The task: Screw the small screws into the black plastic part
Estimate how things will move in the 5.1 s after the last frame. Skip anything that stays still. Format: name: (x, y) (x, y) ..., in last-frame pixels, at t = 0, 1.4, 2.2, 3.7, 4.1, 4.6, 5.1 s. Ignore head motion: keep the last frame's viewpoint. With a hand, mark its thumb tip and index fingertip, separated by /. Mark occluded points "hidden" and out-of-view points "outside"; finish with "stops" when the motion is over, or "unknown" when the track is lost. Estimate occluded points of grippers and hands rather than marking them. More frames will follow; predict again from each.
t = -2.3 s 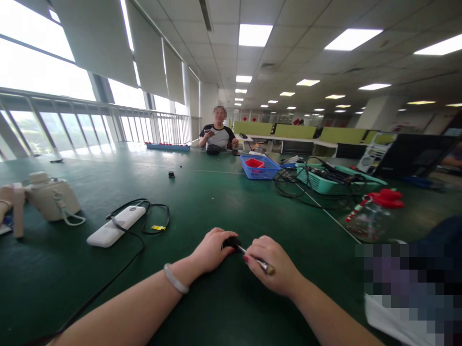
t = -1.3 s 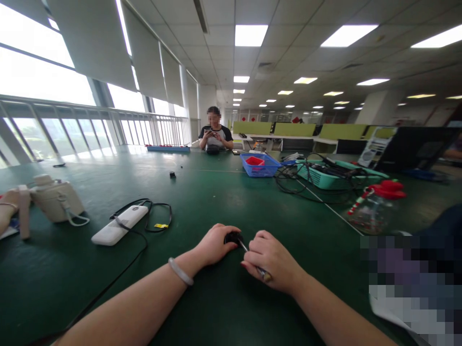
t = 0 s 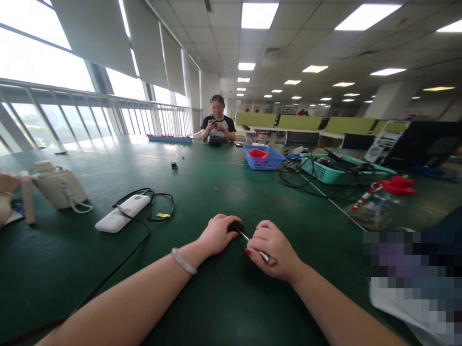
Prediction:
small silver screwdriver: (257, 248) (270, 228) (262, 230) (265, 234) (264, 241) (265, 241) (259, 232)
black rectangular plastic frame: (235, 227) (237, 231) (239, 233) stops
black square plastic housing: (237, 230) (239, 234) (240, 236) stops
left hand: (236, 233)/(241, 221) (237, 238)/(244, 221) (244, 243)/(239, 229) (242, 249)/(246, 231) (242, 247)/(246, 230) stops
right hand: (248, 248)/(250, 255) (267, 215)/(266, 231) (257, 223)/(258, 235) (257, 227)/(258, 234) (255, 236)/(258, 244) (257, 235)/(259, 244) (249, 229)/(252, 238)

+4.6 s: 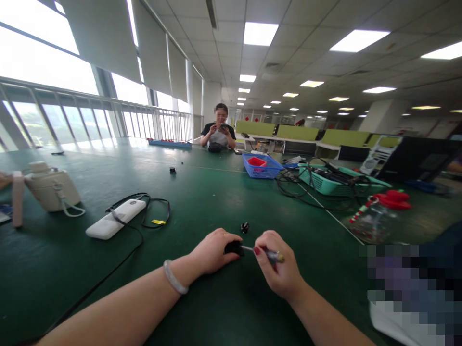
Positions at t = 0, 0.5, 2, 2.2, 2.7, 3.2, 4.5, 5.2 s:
small silver screwdriver: (263, 253) (256, 243) (278, 233) (277, 233) (276, 235) stops
black rectangular plastic frame: (234, 247) (235, 246) hidden (173, 289) stops
black square plastic housing: (236, 250) (237, 248) (240, 261) (248, 283) (175, 312) (170, 316) (171, 316) (178, 313)
small black insert with metal contacts: (245, 227) (245, 227) hidden hidden hidden (154, 273) (162, 315) hidden
left hand: (238, 257)/(243, 241) (238, 255)/(245, 238) (252, 270)/(249, 257) (252, 290)/(255, 287) (177, 319)/(195, 306) (161, 276)/(163, 262) (155, 313)/(176, 298) (151, 322)/(180, 330)
right hand: (255, 246)/(256, 256) (246, 239)/(249, 249) (284, 216)/(278, 231) (285, 216)/(278, 231) (281, 218)/(275, 234) (281, 218)/(274, 233) (278, 219)/(273, 235) (276, 219)/(271, 235)

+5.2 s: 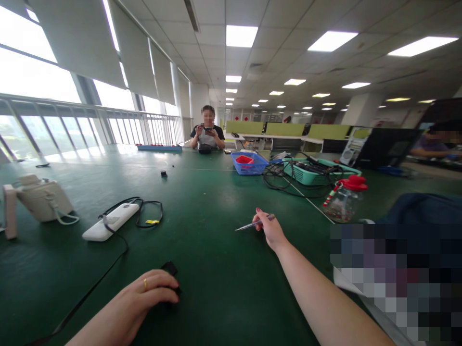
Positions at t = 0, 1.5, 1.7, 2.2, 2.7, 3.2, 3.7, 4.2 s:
black square plastic housing: (174, 291) (161, 297) (161, 296) (163, 293) (166, 290) (172, 294) stops
left hand: (151, 301)/(176, 304) (175, 294)/(171, 279) (175, 295)/(173, 279) (170, 288)/(176, 266) (169, 290)/(175, 274) (168, 300)/(177, 280) (159, 298)/(179, 277) (159, 288)/(166, 283)

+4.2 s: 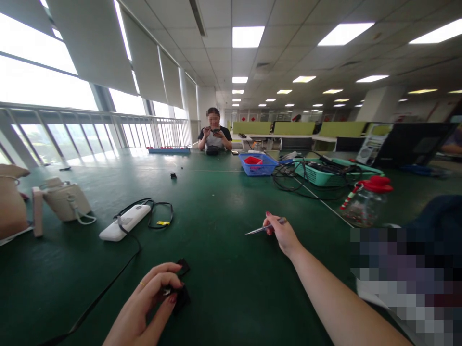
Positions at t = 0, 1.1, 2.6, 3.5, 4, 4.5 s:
black rectangular plastic frame: (181, 268) (181, 268) (181, 268) (177, 268) (182, 298) (182, 301)
black square plastic housing: (180, 299) (180, 299) (181, 303) (179, 306) stops
small black insert with metal contacts: (168, 291) (168, 279) hidden hidden hidden hidden
left hand: (170, 292)/(177, 287) (170, 285)/(165, 267) (163, 308)/(186, 288) (169, 276)/(172, 258) (172, 318)/(172, 284) (161, 305)/(182, 282)

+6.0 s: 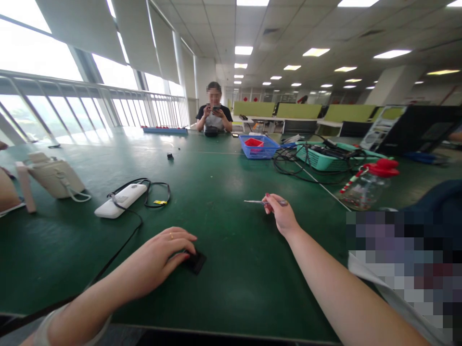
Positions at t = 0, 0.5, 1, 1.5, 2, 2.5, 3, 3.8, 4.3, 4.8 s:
small silver screwdriver: (266, 202) (261, 200) (259, 211) (249, 228) (245, 234) (260, 212) (260, 209) (258, 213) (252, 219) (246, 225)
black rectangular plastic frame: (195, 260) (212, 239) (233, 222) (229, 215) stops
black square plastic housing: (195, 263) (213, 242) (235, 225) (232, 218) stops
left hand: (188, 259)/(197, 258) (216, 247)/(224, 233) (236, 227)/(234, 216) (231, 221)/(234, 210) (230, 222)/(233, 209) (231, 224)/(234, 206) (231, 224)/(234, 212) stops
right hand: (265, 194)/(262, 203) (259, 198)/(257, 202) (254, 204)/(254, 214) (236, 225)/(240, 233) (231, 230)/(238, 235) (252, 204)/(254, 217) (253, 199)/(255, 211) (248, 202)/(253, 218) (241, 212)/(245, 223) (231, 228)/(237, 229)

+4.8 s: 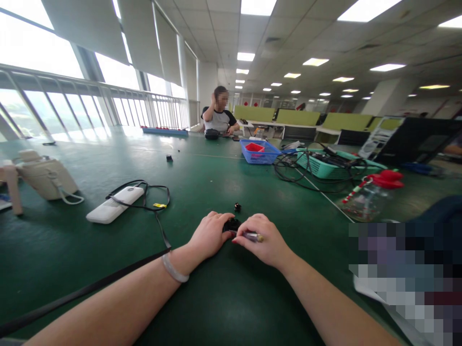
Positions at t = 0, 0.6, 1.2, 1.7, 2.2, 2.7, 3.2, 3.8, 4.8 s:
small silver screwdriver: (248, 235) (252, 219) (251, 217) (250, 218) (261, 205) (256, 207) (265, 211) (270, 214) (269, 215)
black rectangular plastic frame: (232, 226) (234, 226) (235, 228) (233, 223) (224, 222) (211, 227) (195, 233) (195, 233) hidden
black square plastic housing: (233, 229) (237, 229) (237, 230) (234, 229) (234, 229) (233, 228) (230, 229) (224, 243) (188, 297)
small black insert with metal contacts: (238, 207) (238, 207) (238, 207) (238, 207) (238, 207) (236, 210) (233, 224) (229, 241) (174, 264)
left hand: (232, 232)/(235, 217) (233, 234)/(237, 219) (234, 234)/(239, 220) (228, 223)/(238, 211) (218, 223)/(223, 216) (236, 232)/(240, 223) (236, 232)/(239, 220) (233, 245)/(237, 238) (184, 271)/(184, 252)
right hand: (233, 239)/(239, 239) (245, 217)/(245, 224) (249, 219)/(251, 198) (256, 215)/(254, 204) (264, 205)/(265, 206) (260, 205)/(262, 207) (276, 202)/(278, 200) (281, 203)/(283, 200) (279, 204)/(281, 201)

